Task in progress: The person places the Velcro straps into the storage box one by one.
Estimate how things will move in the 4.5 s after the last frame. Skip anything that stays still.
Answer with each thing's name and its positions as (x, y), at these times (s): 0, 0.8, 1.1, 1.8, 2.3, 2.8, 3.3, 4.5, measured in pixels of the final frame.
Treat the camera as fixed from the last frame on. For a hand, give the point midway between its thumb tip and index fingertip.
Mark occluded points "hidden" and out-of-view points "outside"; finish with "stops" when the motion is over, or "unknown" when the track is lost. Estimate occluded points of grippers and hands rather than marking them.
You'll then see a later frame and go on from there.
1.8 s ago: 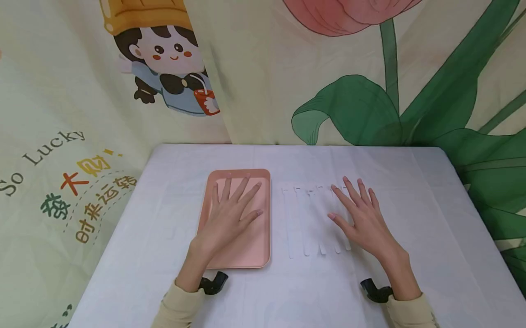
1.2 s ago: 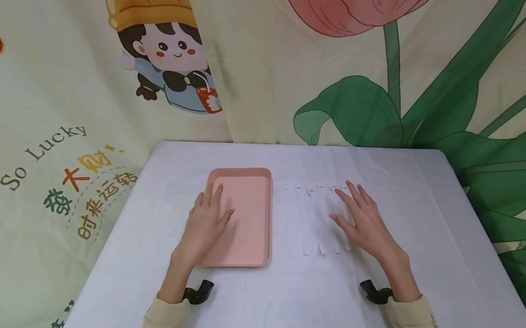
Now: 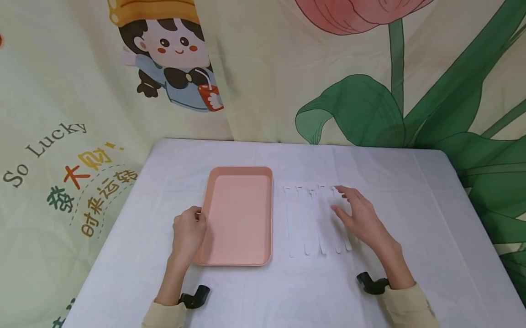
white Velcro strap: (317, 221) (317, 221) (317, 221) (317, 221) (317, 222) (317, 222) (318, 223) (298, 225)
right hand: (320, 197) (309, 184) (307, 181) (300, 182) (299, 187) (301, 187) (304, 183) (284, 179)

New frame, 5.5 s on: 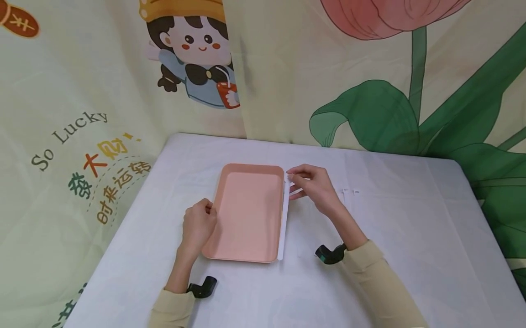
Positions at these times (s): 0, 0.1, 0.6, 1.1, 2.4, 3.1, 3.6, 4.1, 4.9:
white Velcro strap: (284, 217) (281, 216) (270, 214) (260, 212) (239, 212) (228, 213) (223, 215) (220, 218) (221, 220)
right hand: (275, 175) (273, 174) (262, 173) (252, 172) (231, 175) (222, 177) (216, 182) (214, 185) (221, 185)

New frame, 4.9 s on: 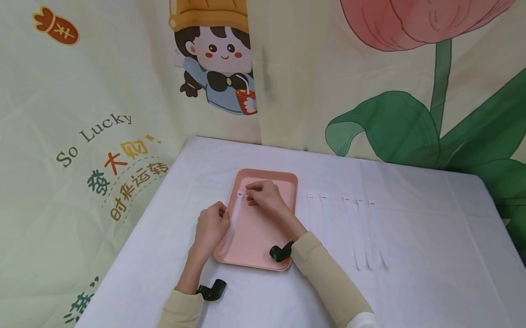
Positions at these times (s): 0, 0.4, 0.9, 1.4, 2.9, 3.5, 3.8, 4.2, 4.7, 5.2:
right hand: (234, 189) (242, 187) (255, 187) (274, 185) (311, 185) (311, 189) (311, 192) (313, 193) (314, 191) (312, 188)

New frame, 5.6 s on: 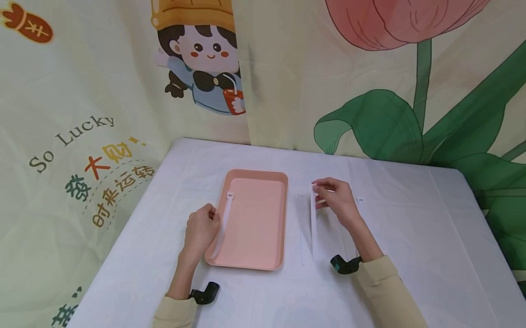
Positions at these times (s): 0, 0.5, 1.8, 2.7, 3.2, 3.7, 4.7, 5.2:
white Velcro strap: (314, 223) (306, 221) (276, 217) (260, 216) (251, 215) (242, 215) (234, 221) (233, 222)
right hand: (299, 184) (294, 181) (269, 176) (253, 178) (244, 179) (238, 181) (228, 187) (227, 187)

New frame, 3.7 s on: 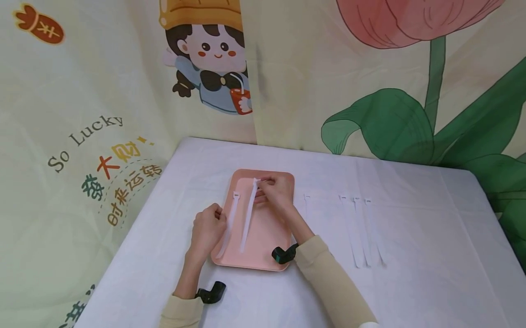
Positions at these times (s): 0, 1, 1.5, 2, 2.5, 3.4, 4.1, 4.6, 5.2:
white Velcro strap: (248, 215) (240, 221) stops
right hand: (244, 181) (235, 187) (233, 187) (234, 185) (240, 185) (261, 182) (292, 183) (298, 181) (297, 184)

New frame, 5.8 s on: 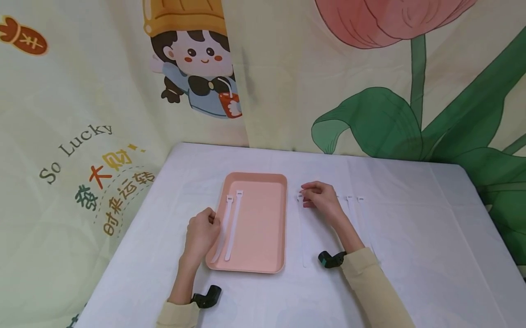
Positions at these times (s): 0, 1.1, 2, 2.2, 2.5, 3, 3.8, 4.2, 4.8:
white Velcro strap: (303, 231) (302, 230) (299, 226) (299, 225) (293, 224) (276, 221) (251, 223) (246, 224) (240, 230)
right hand: (288, 189) (287, 191) (284, 185) (282, 184) (278, 181) (263, 178) (244, 182) (239, 187) (233, 195)

